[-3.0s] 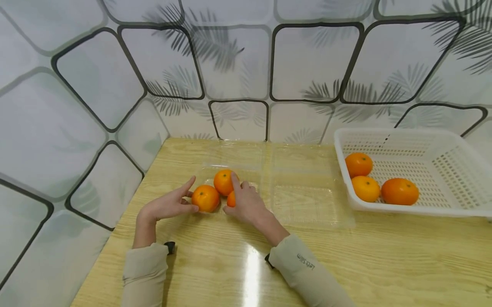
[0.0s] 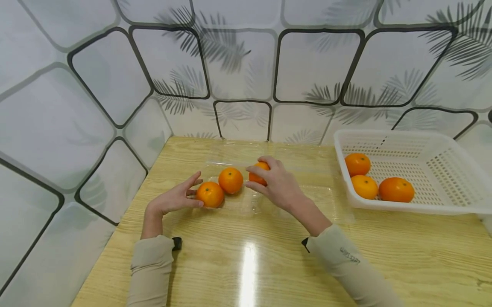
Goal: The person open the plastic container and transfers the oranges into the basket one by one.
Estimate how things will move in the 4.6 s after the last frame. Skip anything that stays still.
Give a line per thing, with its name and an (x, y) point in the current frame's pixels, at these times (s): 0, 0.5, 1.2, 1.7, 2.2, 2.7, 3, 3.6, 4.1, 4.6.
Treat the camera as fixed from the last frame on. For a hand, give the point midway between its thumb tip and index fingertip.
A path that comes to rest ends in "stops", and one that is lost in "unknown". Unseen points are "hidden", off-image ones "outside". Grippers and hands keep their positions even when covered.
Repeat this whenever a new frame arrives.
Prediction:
dark orange mandarin: (260, 174) (296, 158) (348, 147) (376, 151) (383, 158) (382, 165) (379, 168) (377, 170) (382, 169) (382, 169)
right hand: (246, 178) (283, 162) (334, 148) (364, 146) (371, 152) (374, 156) (374, 157) (377, 151) (376, 149) (373, 148)

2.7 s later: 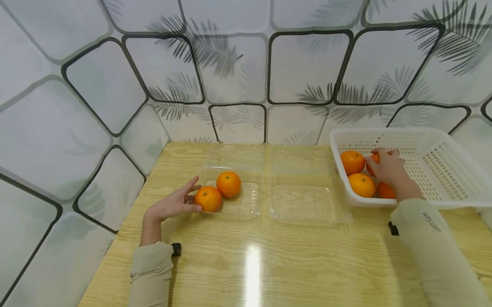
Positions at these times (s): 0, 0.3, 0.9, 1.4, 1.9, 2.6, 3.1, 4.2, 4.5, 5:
right hand: (370, 154) (370, 155) (372, 149) (371, 147) (368, 146) (353, 143) (341, 145) (290, 169) (273, 179) (252, 184)

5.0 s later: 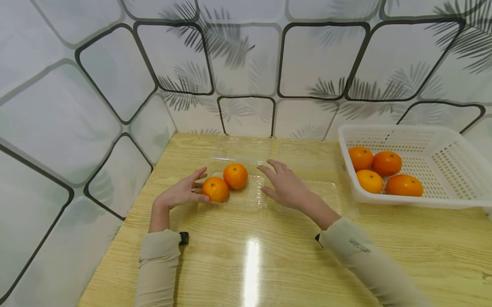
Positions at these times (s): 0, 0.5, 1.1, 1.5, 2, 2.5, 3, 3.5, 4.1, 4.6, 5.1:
large orange: (215, 190) (215, 190) (215, 190) (215, 190) (215, 191) (215, 192) (215, 190) (214, 183) (221, 179) (223, 178) (226, 177)
right hand: (259, 177) (237, 184) (221, 189) (217, 189) (211, 192) (214, 192) (213, 192) (213, 184) (222, 180) (224, 178) (228, 177)

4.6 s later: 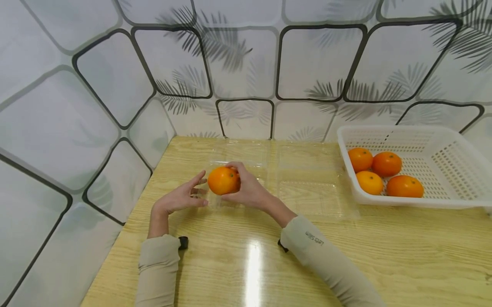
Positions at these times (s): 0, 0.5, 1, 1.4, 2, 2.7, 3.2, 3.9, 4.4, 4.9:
large orange: (222, 181) (225, 180) (236, 174) (249, 167) (275, 154) (302, 146) (327, 143) (376, 148) (405, 152) (420, 158)
right hand: (223, 181) (227, 180) (236, 175) (246, 167) (274, 156) (300, 146) (324, 142) (372, 145) (399, 151) (415, 155)

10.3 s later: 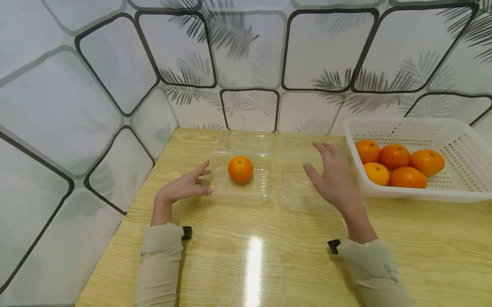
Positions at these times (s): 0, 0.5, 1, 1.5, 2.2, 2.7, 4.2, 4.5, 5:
right hand: (310, 154) (284, 161) (263, 169) (243, 176) (232, 175) (234, 171) (232, 175) (233, 173) (238, 169)

